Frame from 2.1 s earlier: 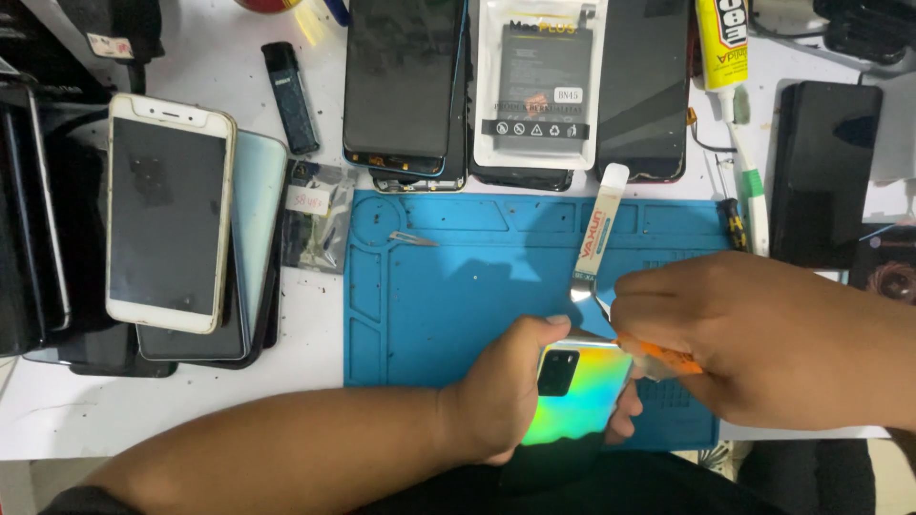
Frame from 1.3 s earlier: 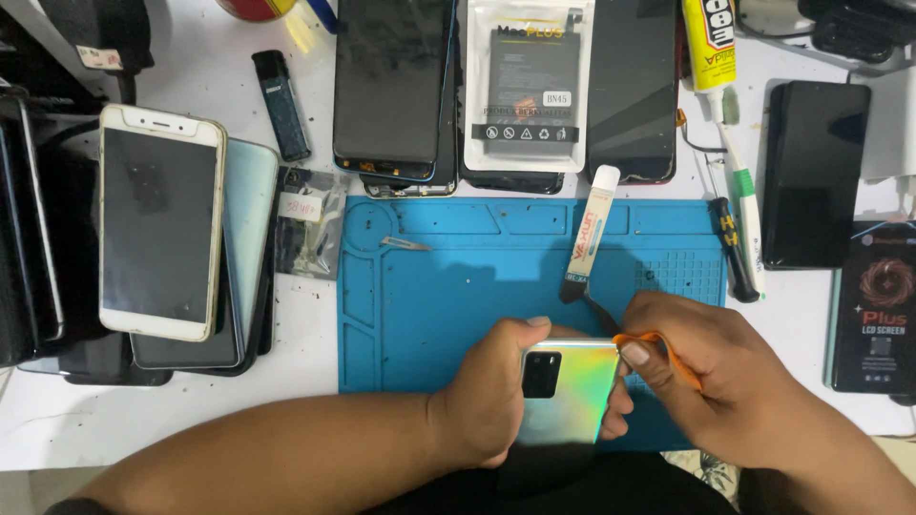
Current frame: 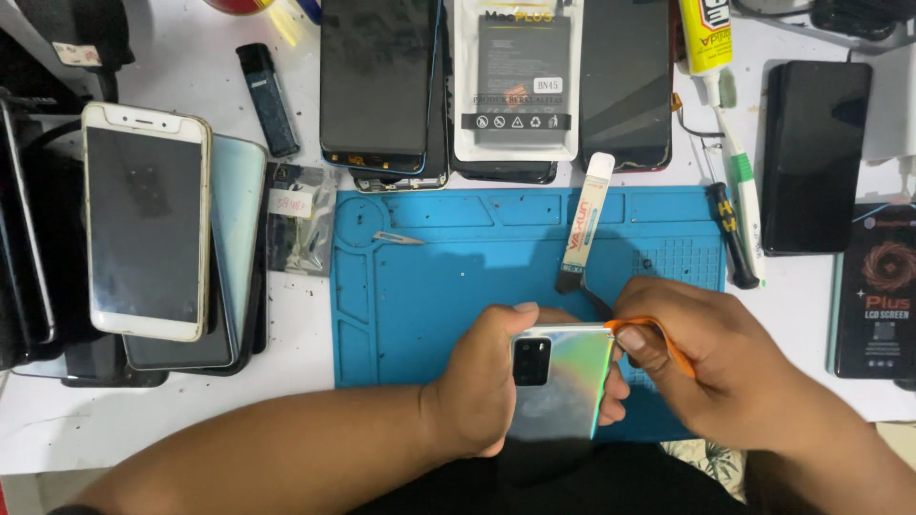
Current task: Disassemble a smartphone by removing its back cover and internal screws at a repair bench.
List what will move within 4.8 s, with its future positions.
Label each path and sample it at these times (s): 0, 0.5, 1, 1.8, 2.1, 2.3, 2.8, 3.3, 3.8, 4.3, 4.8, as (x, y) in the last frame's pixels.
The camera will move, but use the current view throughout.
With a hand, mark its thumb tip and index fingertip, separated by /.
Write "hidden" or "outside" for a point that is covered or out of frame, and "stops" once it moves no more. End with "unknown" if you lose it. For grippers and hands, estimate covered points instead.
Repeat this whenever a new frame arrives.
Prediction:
iridescent silver smartphone: (554, 401) (552, 396) (550, 391) (555, 393) (555, 390) (556, 394) (553, 390) (554, 387) (560, 376) (555, 379) (547, 381)
orange plastic card: (663, 339) (659, 342) (656, 350) (666, 353) (673, 344) (676, 354) (665, 346) (665, 341) (673, 342) (670, 345) (658, 343)
left hand: (540, 306)/(619, 353) (531, 300)/(568, 344) (527, 295)/(581, 332) (531, 299)/(580, 339) (525, 299)/(576, 341) (523, 306)/(585, 352) (524, 298)/(594, 339) (523, 291)/(596, 329) (580, 298)/(606, 293) (589, 297)/(591, 308) (574, 302)/(591, 284)
right hand: (631, 334)/(617, 346) (619, 331)/(620, 352) (613, 341)/(614, 369) (623, 354)/(617, 370) (615, 340)/(612, 373) (625, 346)/(606, 371) (615, 324)/(613, 364) (619, 329)/(618, 364) (631, 308)/(621, 326) (620, 310)/(628, 344) (618, 299)/(604, 325)

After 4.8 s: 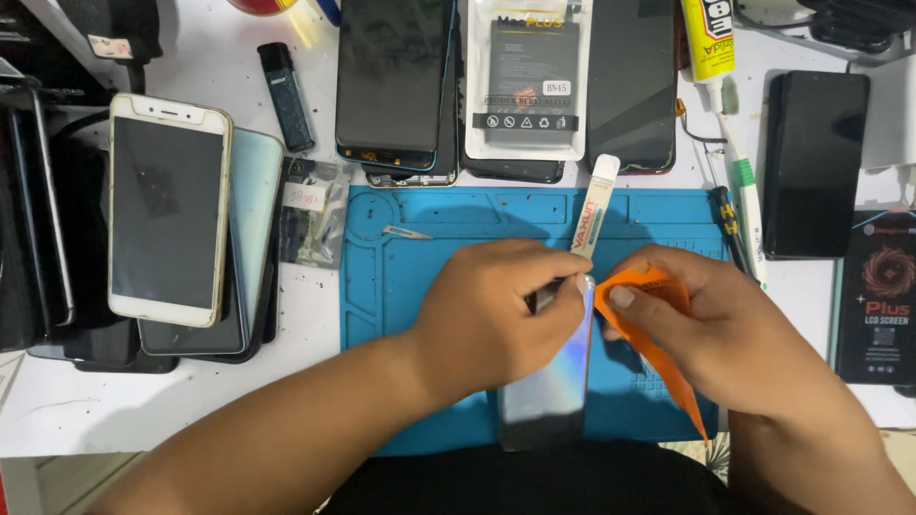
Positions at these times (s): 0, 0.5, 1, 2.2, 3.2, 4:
orange plastic card: (654, 329) (667, 353) (631, 313) (623, 316) (625, 315) (624, 306)
left hand: (573, 284)/(590, 268) (553, 270)/(535, 280) (557, 269)/(534, 281) (545, 268)/(526, 287) stops
right hand: (616, 287)/(602, 312) (619, 322)/(609, 345) (585, 288)/(594, 328) (584, 310)/(591, 344) (590, 293)/(590, 325) (582, 295)/(582, 321)

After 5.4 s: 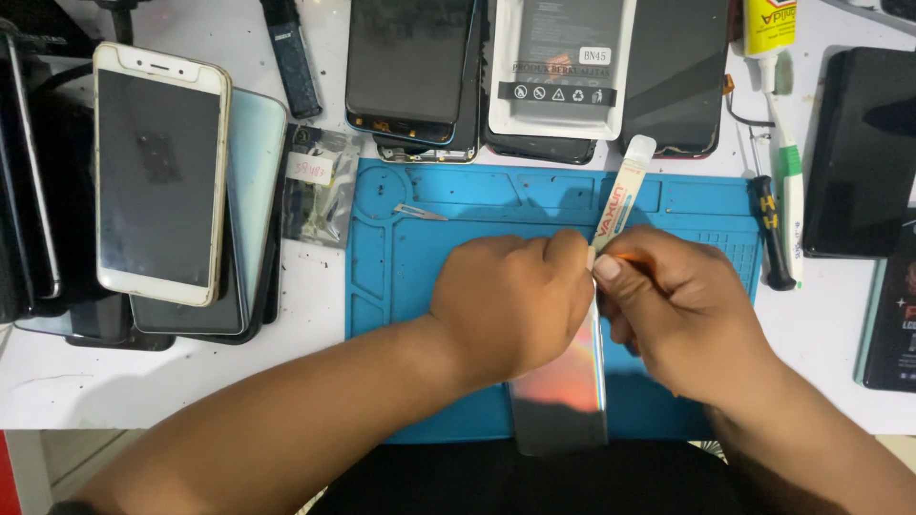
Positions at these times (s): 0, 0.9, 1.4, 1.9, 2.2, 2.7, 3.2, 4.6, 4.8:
orange plastic card: (638, 272) (644, 312) (644, 299) (643, 306) (643, 325) (637, 337) (625, 337) (655, 341) (650, 334)
left hand: (575, 269)/(552, 282) (570, 267)/(554, 275) (574, 269)/(550, 280) (579, 272)/(553, 282) (575, 269)/(549, 283) (573, 270)/(552, 283) (560, 266)/(545, 290) (599, 261)/(561, 278) (606, 264)/(560, 280)
right hand: (603, 263)/(602, 295) (611, 309)/(617, 349) (609, 285)/(619, 334) (604, 278)/(615, 322) (609, 291)/(632, 334) (608, 312)/(666, 337) (594, 327)/(630, 354) (634, 312)/(619, 327) (630, 306)/(615, 320)

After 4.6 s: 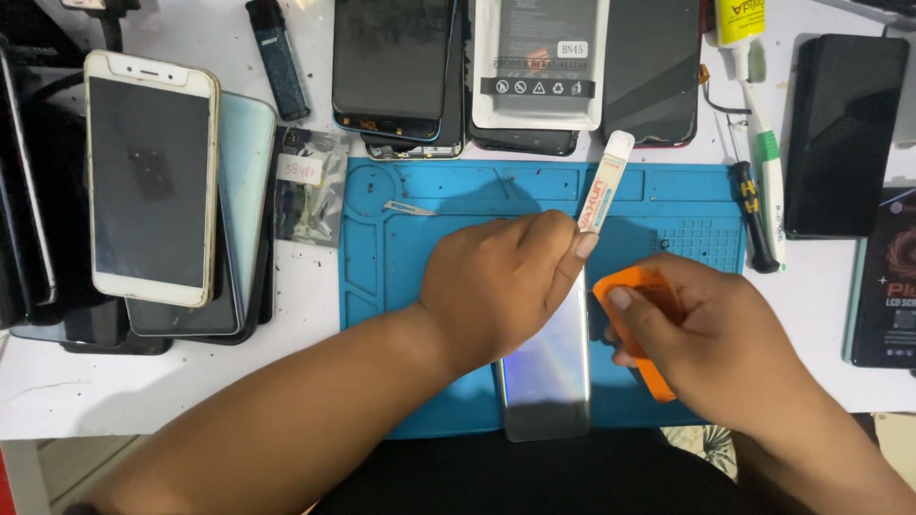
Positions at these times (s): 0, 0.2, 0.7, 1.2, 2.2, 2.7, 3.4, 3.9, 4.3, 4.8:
iridescent silver smartphone: (542, 340) (542, 341) (544, 341) (544, 339) (538, 324) (526, 313) (522, 314) (522, 311) (529, 309) (595, 207)
orange plastic card: (641, 322) (636, 315) (637, 317) (640, 318) (623, 317) (615, 317) (610, 343) (613, 375) (627, 370) (663, 349)
left hand: (581, 244)/(545, 262) (588, 246)/(545, 264) (590, 246)/(546, 265) (588, 244)/(549, 260) (597, 233)/(544, 245) (563, 208)/(523, 226) (551, 204)/(523, 228) (546, 198)/(522, 215) (567, 190)/(517, 217) (618, 249)/(598, 144)
right hand: (619, 294)/(606, 310) (615, 288)/(601, 303) (606, 285)/(595, 302) (612, 283)/(593, 295) (592, 295)/(594, 318) (580, 305)/(595, 328) (583, 358)/(588, 375) (588, 385)/(603, 408) (574, 370)/(581, 374) (622, 288)/(625, 301)

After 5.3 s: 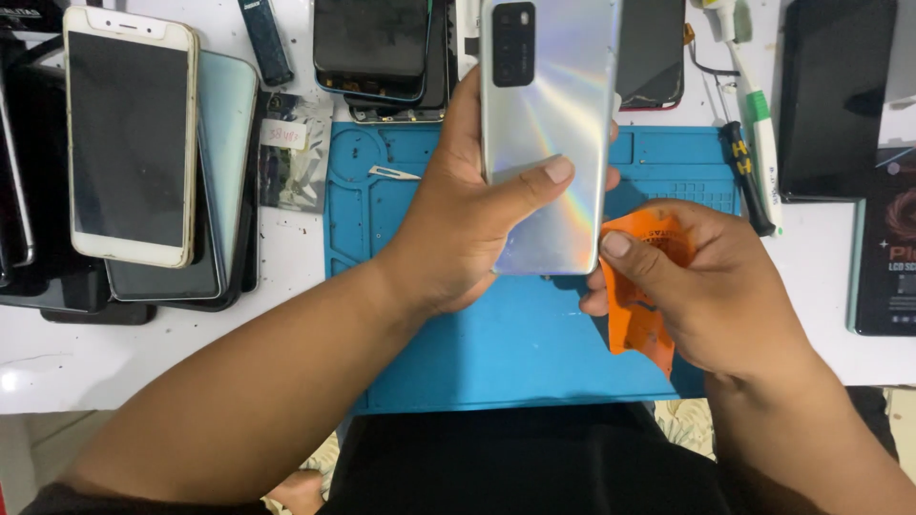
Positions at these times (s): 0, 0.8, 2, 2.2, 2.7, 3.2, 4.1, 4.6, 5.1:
iridescent silver smartphone: (548, 132) (558, 140) (549, 121) (556, 122) (575, 130) (574, 131) (565, 145) (574, 147) (558, 145)
orange plastic card: (644, 289) (633, 284) (672, 283) (671, 273) (660, 259) (654, 255) (667, 219) (652, 273) (739, 256)
left hand: (569, 169)/(538, 63) (570, 173)/(541, 65) (555, 157)/(520, 45) (568, 163)/(527, 51) (579, 189)/(528, 59) (575, 183)/(537, 64) (591, 221)/(540, 78) (584, 214)/(541, 73) (570, 178)/(548, 79)
right hand: (609, 234)/(601, 249) (593, 248)/(596, 272) (635, 231)/(630, 279) (634, 221)/(627, 254) (624, 206)/(616, 246) (616, 207)/(609, 249) (623, 242)/(690, 130) (674, 208)/(693, 162) (703, 239)/(686, 153)

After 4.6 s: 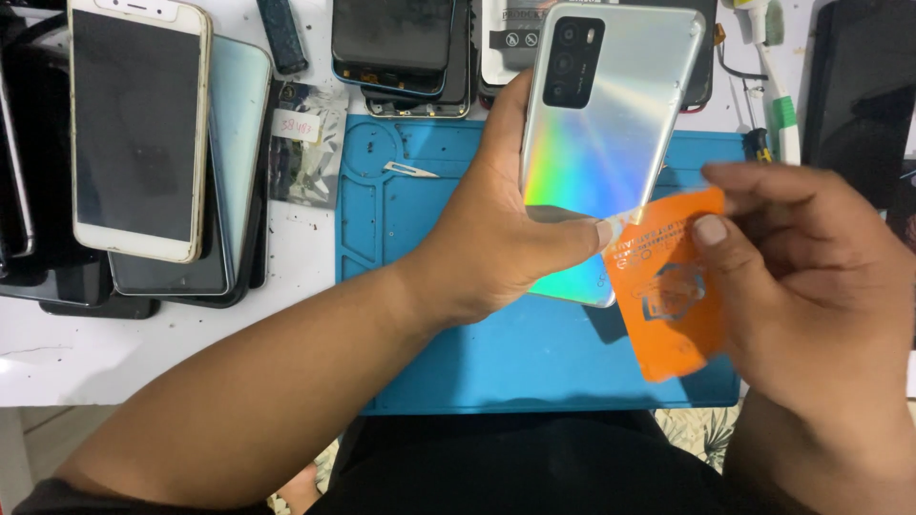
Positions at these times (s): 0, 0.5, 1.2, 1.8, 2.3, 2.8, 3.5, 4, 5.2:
iridescent silver smartphone: (600, 152) (586, 150) (621, 189) (620, 195) (607, 225) (592, 234) (579, 240) (567, 254) (576, 251)
orange plastic card: (673, 283) (767, 270) (770, 219) (786, 215) (801, 246) (790, 260) (772, 265) (747, 270) (656, 352)
left hand: (609, 222)/(568, 72) (600, 186)/(576, 79) (627, 232)/(615, 112) (630, 234)/(620, 117) (658, 274)/(571, 105) (646, 258)/(565, 114) (653, 250)/(640, 114) (636, 250)/(616, 149) (630, 214)/(618, 145)
right hand: (700, 218)/(721, 170) (731, 252)/(714, 161) (725, 188)/(725, 93) (745, 194)/(730, 110) (784, 227)/(710, 117) (780, 255)/(685, 128) (756, 272)/(667, 148) (745, 273)/(646, 155) (625, 306)/(620, 334)

